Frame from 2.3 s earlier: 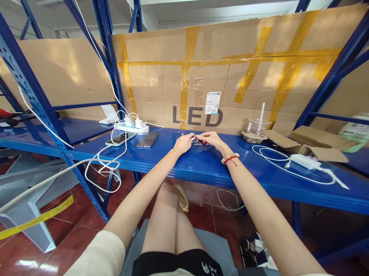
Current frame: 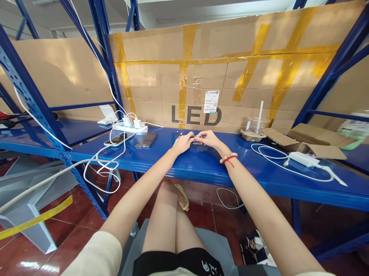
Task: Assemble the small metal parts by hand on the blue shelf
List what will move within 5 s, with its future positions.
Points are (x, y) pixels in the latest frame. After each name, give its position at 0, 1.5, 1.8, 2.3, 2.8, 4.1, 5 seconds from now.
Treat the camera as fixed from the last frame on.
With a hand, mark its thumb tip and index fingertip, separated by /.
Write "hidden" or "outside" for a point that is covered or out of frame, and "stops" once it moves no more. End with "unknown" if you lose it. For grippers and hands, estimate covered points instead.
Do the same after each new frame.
left hand: (194, 138)/(195, 139) (193, 137)/(194, 135) (194, 137)/(195, 137) (194, 138)/(196, 138) (193, 138)/(194, 139) (188, 136)/(188, 135) (187, 134)/(188, 133)

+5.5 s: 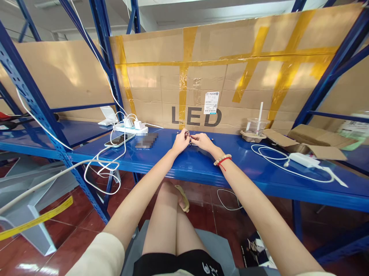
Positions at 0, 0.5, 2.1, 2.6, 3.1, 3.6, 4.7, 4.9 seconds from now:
small red metal tube: hidden (196, 131) (205, 129) (212, 133) (214, 138) (210, 136) (209, 133) hidden
small blue metal tube: hidden hidden hidden hidden hidden hidden (182, 134) (193, 134)
left hand: (188, 136)/(189, 136) (189, 133)/(191, 135) (189, 136)/(188, 131) (175, 139)/(178, 133) (175, 139)/(178, 134) (177, 138)/(179, 134) (183, 135)/(184, 135) (189, 132)/(189, 138)
right hand: (191, 139)/(191, 144) (196, 132)/(192, 131) (213, 125)/(211, 124) (219, 133)/(216, 130) (215, 139)/(213, 138) (210, 139)/(207, 138) (212, 135)/(210, 133) (199, 134)/(195, 131)

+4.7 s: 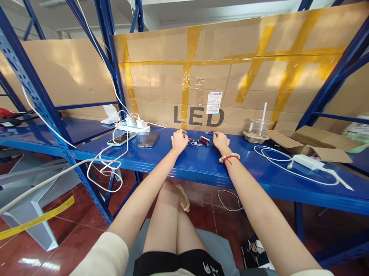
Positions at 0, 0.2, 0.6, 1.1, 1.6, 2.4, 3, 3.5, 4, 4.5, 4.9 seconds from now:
small blue metal tube: (184, 133) (196, 133) (186, 133) (186, 135) (188, 136) hidden hidden hidden hidden hidden hidden
left hand: (185, 135)/(187, 134) (192, 131)/(191, 137) (190, 131)/(190, 135) (189, 135)/(188, 136) (188, 137)/(189, 138) (192, 145)/(197, 142) (193, 137)/(195, 136) (188, 136)/(189, 135) stops
right hand: (215, 135)/(212, 133) (201, 134)/(198, 131) (195, 140)/(193, 136) (195, 143)/(192, 141) (216, 135)/(216, 132) (213, 132)/(211, 131) (201, 134)/(201, 134) (221, 142)/(224, 140) (221, 141)/(220, 139) (219, 141)/(218, 140) (218, 138)/(217, 137)

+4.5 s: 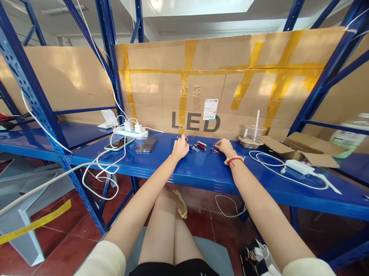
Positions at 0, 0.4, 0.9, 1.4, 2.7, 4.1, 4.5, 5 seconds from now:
left hand: (186, 143)/(187, 141) (186, 143)/(188, 141) (186, 143)/(188, 141) (186, 143)/(188, 141) (187, 143)/(188, 141) (193, 141)/(193, 143) stops
right hand: (215, 146)/(215, 145) (214, 143)/(213, 142) (212, 146)/(211, 145) (212, 145)/(208, 144) (206, 148)/(204, 147) (193, 140)/(193, 132) (191, 141)/(192, 139) (196, 135)/(195, 134)

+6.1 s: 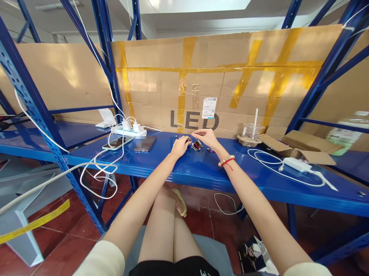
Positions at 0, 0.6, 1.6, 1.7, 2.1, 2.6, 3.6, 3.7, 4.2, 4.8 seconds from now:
right hand: (192, 136)/(192, 135) (195, 136)/(194, 137) (190, 138)/(190, 136) (191, 138)/(190, 137) (193, 137)/(193, 137) (204, 151)/(207, 148) (190, 145)/(189, 137) (190, 144)/(189, 137) (190, 141)/(189, 134) (190, 140)/(189, 134)

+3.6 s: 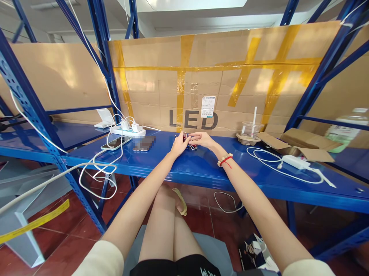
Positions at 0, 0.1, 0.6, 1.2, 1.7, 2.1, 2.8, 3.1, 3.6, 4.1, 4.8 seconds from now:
right hand: (189, 144)/(188, 137) (189, 143)/(188, 136) (189, 140)/(188, 133) (189, 139)/(188, 134) (187, 142)/(186, 141) (188, 140)/(186, 140) (191, 135)/(189, 134) (192, 133)/(189, 134) (200, 144)/(202, 146) (191, 135)/(189, 135) (190, 137)/(190, 136)

